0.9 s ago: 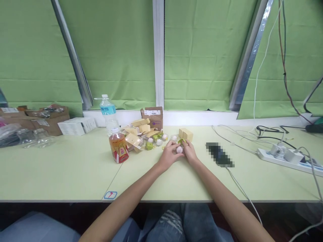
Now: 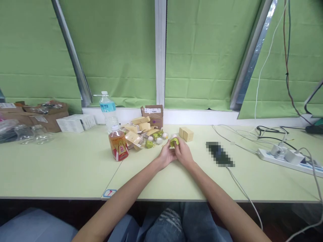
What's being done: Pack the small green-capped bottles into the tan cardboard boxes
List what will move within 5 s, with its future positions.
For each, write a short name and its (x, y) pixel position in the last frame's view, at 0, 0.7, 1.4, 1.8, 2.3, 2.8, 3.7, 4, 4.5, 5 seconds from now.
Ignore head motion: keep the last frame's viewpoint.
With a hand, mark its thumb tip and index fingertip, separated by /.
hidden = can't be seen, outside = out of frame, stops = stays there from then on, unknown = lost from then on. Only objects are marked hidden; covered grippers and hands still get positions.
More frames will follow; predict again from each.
small green bottle body: (174, 143) (187, 141) (183, 143) (181, 139) (179, 141) (178, 142) hidden hidden hidden hidden
small pinkish-white ball: hidden (175, 151) (171, 144) (169, 141) (172, 139) (174, 141) (177, 142) (179, 143) (177, 142) (174, 140)
left hand: (172, 139)/(178, 144) (186, 150)/(181, 149) (174, 143)/(168, 145) (170, 136)/(169, 136) (177, 141)/(171, 133) (175, 144)/(176, 137) (178, 146)/(181, 140) (178, 146)/(182, 142) (177, 146)/(179, 137) (176, 145)/(176, 137)
right hand: (176, 144)/(173, 139) (189, 137)/(185, 140) (184, 138)/(184, 140) (182, 136)/(182, 137) (179, 138)/(179, 139) (178, 139)/(176, 138) (179, 140)/(177, 141) (180, 139)/(179, 140) (178, 138)/(176, 139) (176, 141)/(176, 136)

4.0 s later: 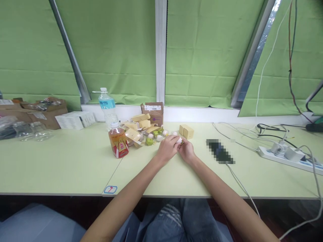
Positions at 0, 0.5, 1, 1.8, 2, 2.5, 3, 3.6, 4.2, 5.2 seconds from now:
small pinkish-white ball: (179, 141) (177, 139) (175, 138) (176, 137) (176, 138) (175, 139) (174, 139) stops
left hand: (178, 143)/(182, 140) (178, 143)/(179, 134) (176, 142)/(176, 135) (174, 138)/(174, 134) (174, 139)/(174, 135) (175, 140)/(174, 136) (174, 141)/(174, 138) (173, 139)/(173, 136) (175, 139)/(173, 133) (177, 139)/(176, 134)
right hand: (180, 137)/(179, 138) (178, 135)/(176, 136) (176, 138)/(176, 133) (174, 142)/(174, 134) (174, 142)/(172, 134) (173, 142)/(171, 135) (174, 142)/(170, 136) (174, 142)/(171, 135) (175, 140)/(174, 131) (176, 141)/(173, 133)

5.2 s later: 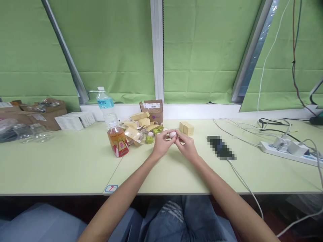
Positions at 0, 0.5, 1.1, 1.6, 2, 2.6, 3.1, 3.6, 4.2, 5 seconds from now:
small green bottle body: hidden hidden hidden hidden hidden hidden hidden (175, 135) (182, 135) (179, 135)
small pinkish-white ball: (173, 134) (174, 134) (174, 135) (175, 135) (175, 135) (175, 134) (174, 135) (173, 134) (179, 133) hidden
left hand: (177, 137)/(176, 131) (178, 135)/(176, 130) (178, 136)/(177, 130) (178, 136)/(176, 132) (177, 136)/(175, 132) (177, 136)/(177, 132) (176, 136)/(175, 132) (173, 133)/(173, 130) (179, 142)/(178, 142) (173, 144)/(169, 135)

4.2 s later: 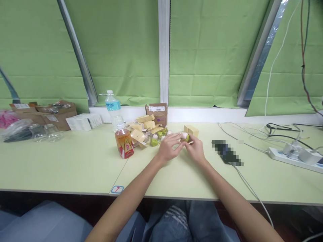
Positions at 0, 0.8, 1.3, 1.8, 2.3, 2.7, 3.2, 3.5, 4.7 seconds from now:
small green bottle body: (187, 138) (184, 138) (183, 142) (182, 144) (179, 144) (178, 145) (185, 142) stops
small tan cardboard box: (138, 136) (138, 136) (138, 136) (138, 136) (138, 136) (138, 136) (138, 136) (136, 133) (174, 140)
left hand: (185, 145)/(184, 145) (178, 147)/(174, 138) (183, 154)/(179, 138) (179, 151)/(178, 144) (181, 152)/(180, 142) (181, 154)/(177, 143) (180, 145)/(177, 139) (153, 137)/(150, 132) (180, 147)/(174, 133)
right hand: (184, 140)/(184, 135) (182, 142)/(183, 134) (183, 146)/(180, 138) (184, 149)/(179, 140) (180, 146)/(177, 140) (180, 145)/(180, 146) (185, 140)/(185, 142) (186, 141)/(186, 143) (180, 145)/(179, 136)

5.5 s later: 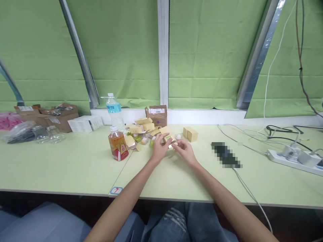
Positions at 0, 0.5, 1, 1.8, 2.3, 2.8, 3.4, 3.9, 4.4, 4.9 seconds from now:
small green bottle body: hidden hidden hidden (187, 144) (191, 137) (188, 139) (179, 142) hidden hidden hidden
small tan cardboard box: (169, 140) (170, 138) (175, 145) (165, 140) (179, 149) (184, 151) (177, 149) (176, 148) (177, 150) (177, 151)
left hand: (171, 138)/(170, 135) (170, 140)/(170, 136) (173, 143)/(174, 142) (172, 147)/(166, 133) (180, 162)/(182, 137) (185, 165)/(190, 142) (183, 156)/(176, 134) (183, 154)/(175, 141) (182, 152)/(178, 140) (182, 151)/(179, 143)
right hand: (173, 144)/(176, 146) (175, 142)/(180, 142) (174, 146)/(176, 141) (180, 143)/(179, 143) (186, 136)/(185, 134) (188, 133)/(185, 134) (178, 147)/(176, 139) (181, 140)/(181, 146) (178, 142)/(181, 142) (178, 143)/(179, 143)

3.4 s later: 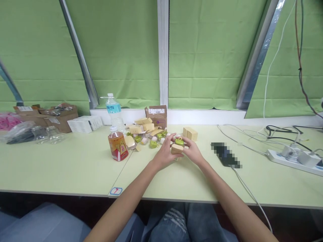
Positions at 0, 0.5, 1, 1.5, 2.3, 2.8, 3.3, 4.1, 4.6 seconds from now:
small tan cardboard box: (177, 149) (176, 148) (177, 151) (177, 151) (178, 153) (177, 149) (190, 129) (191, 126) (191, 126)
left hand: (183, 156)/(176, 134) (183, 154)/(175, 141) (182, 152)/(178, 141) (182, 151)/(179, 143) (183, 153)/(180, 146) (181, 150)/(180, 141) (175, 153)/(175, 141) (162, 140)/(162, 137) (158, 146)/(156, 140)
right hand: (178, 147)/(176, 139) (181, 140)/(181, 146) (178, 142)/(181, 142) (178, 143)/(179, 144) (180, 146)/(179, 146) (179, 142)/(180, 142) (187, 131)/(192, 125) (194, 139)/(191, 137) (185, 144)/(182, 145)

